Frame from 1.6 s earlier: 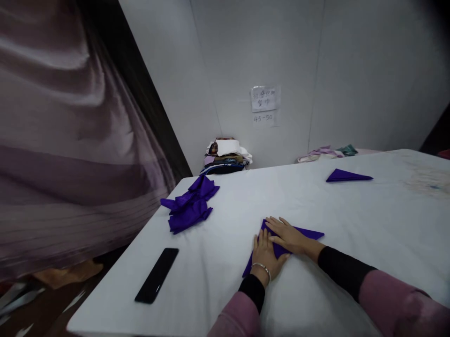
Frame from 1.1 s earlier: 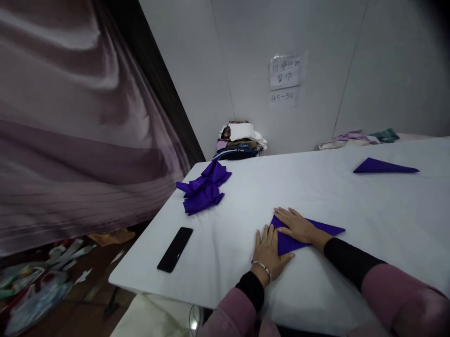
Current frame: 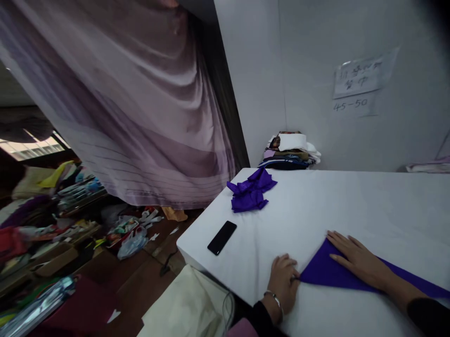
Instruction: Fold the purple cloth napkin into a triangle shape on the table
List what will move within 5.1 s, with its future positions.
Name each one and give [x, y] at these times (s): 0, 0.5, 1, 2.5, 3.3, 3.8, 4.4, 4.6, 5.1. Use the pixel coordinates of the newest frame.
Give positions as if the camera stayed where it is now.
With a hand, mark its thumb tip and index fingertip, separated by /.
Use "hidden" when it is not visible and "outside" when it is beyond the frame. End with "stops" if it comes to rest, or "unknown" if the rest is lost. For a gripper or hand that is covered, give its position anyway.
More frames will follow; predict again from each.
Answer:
purple cloth napkin: [346, 271] [342, 270] [342, 270] [348, 268] [350, 270] [347, 267] [343, 266] [344, 262] [345, 258]
left hand: [295, 286]/[302, 279] [293, 284]/[303, 278] [292, 285]/[302, 279] [326, 311]/[308, 270] [374, 292]/[343, 250] [292, 286]/[293, 277] [288, 278]/[296, 279] [306, 272]/[311, 263] [361, 274]/[338, 240]
right hand: [331, 257]/[324, 237] [332, 259]/[324, 237] [332, 259]/[324, 237] [330, 257]/[323, 237] [333, 254]/[323, 237] [332, 254]/[324, 235] [331, 252]/[323, 234] [330, 251]/[323, 233] [335, 244]/[325, 227]

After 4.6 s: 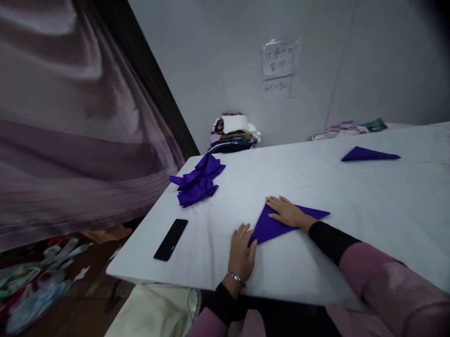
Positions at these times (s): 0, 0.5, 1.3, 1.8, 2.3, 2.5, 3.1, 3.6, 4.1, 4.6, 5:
purple cloth napkin: [278, 221] [279, 217] [281, 220] [287, 223] [287, 232] [287, 232] [289, 221] [289, 218] stops
left hand: [252, 241]/[256, 232] [288, 225]/[274, 205] [272, 214]/[275, 210] [261, 220]/[269, 217] [262, 232]/[271, 223] [263, 232]/[271, 222] [264, 228]/[267, 224] [267, 223]/[266, 226] [267, 225]/[265, 228] [267, 219]/[263, 229] [265, 219]/[263, 229]
right hand: [269, 216]/[264, 203] [272, 209]/[265, 198] [295, 230]/[284, 219] [303, 222]/[290, 218] [305, 265]/[287, 253] [300, 265]/[282, 255] [295, 218]/[291, 219] [295, 206]/[294, 207] [295, 203]/[294, 204] [294, 201]/[295, 204] [295, 201]/[296, 201]

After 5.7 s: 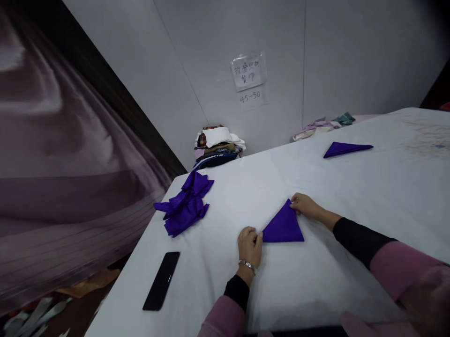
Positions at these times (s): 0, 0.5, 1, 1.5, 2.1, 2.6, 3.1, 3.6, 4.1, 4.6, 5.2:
left hand: [260, 233]/[261, 243] [257, 235]/[258, 244] [248, 238]/[249, 243] [313, 254]/[298, 231] [298, 236]/[290, 219] [296, 235]/[296, 218] [297, 236]/[288, 219] [297, 236]/[287, 219] [297, 237]/[288, 219] [298, 240]/[302, 221] [298, 240]/[301, 222]
right hand: [291, 206]/[291, 203] [292, 207]/[292, 206] [291, 206]/[293, 206] [292, 206]/[289, 204] [300, 212]/[299, 209] [266, 233]/[260, 218] [302, 202]/[308, 209] [292, 211]/[304, 217] [295, 212]/[303, 216] [299, 212]/[305, 219] [299, 211]/[305, 218]

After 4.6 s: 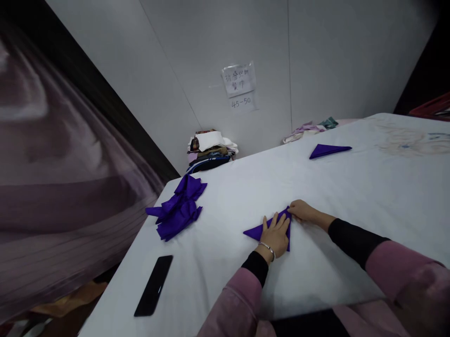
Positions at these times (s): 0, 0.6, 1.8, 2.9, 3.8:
left hand: [287, 236]/[290, 219] [287, 237]/[290, 220] [297, 238]/[291, 221] [267, 234]/[252, 223] [264, 212]/[253, 206]
right hand: [288, 211]/[293, 217] [288, 209]/[293, 216] [266, 217]/[260, 205] stops

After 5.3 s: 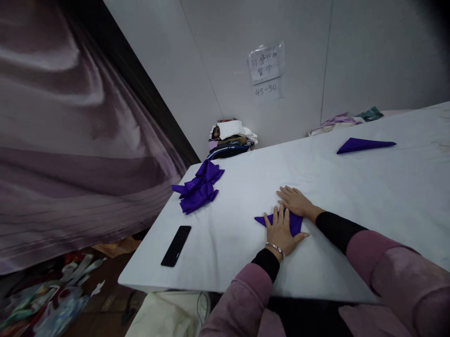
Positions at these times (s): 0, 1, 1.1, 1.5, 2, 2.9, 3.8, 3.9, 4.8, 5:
purple cloth napkin: [286, 221] [287, 220] [287, 221] [288, 220] [286, 219] [285, 222] [294, 230] stops
left hand: [306, 232]/[288, 208] [293, 223]/[284, 208] [293, 222]/[284, 208] [293, 222]/[284, 208] [293, 222]/[287, 207] [275, 228]/[265, 215] [282, 229]/[282, 219] [289, 231]/[292, 219] [296, 235]/[296, 220] [296, 236]/[294, 220]
right hand: [280, 201]/[276, 193] [284, 196]/[284, 187] [285, 195]/[285, 186] [304, 182]/[302, 178] [272, 210]/[272, 198] [283, 200]/[284, 190] [279, 203]/[278, 192] [280, 203]/[277, 193] [274, 220]/[272, 204] [273, 216]/[269, 201]

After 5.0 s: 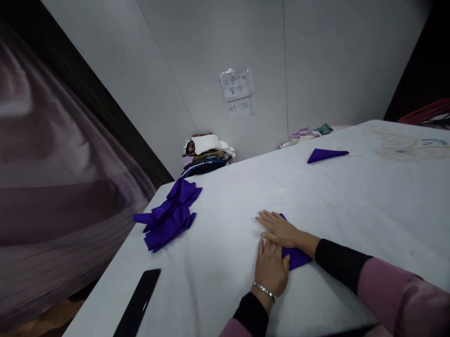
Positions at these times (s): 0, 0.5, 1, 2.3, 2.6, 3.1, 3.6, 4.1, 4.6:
left hand: [289, 257]/[284, 237] [287, 255]/[281, 237] [286, 252]/[280, 235] [285, 253]/[281, 234] [288, 257]/[282, 234] [255, 273]/[253, 254] [304, 277]/[283, 245] [306, 281]/[281, 246] [300, 270]/[280, 246]
right hand: [262, 236]/[256, 218] [259, 223]/[254, 209] [260, 205]/[258, 195] [275, 222]/[273, 206] [280, 259]/[272, 232] [282, 260]/[273, 233] [282, 255]/[273, 234] [282, 234]/[273, 218] [288, 206]/[283, 200]

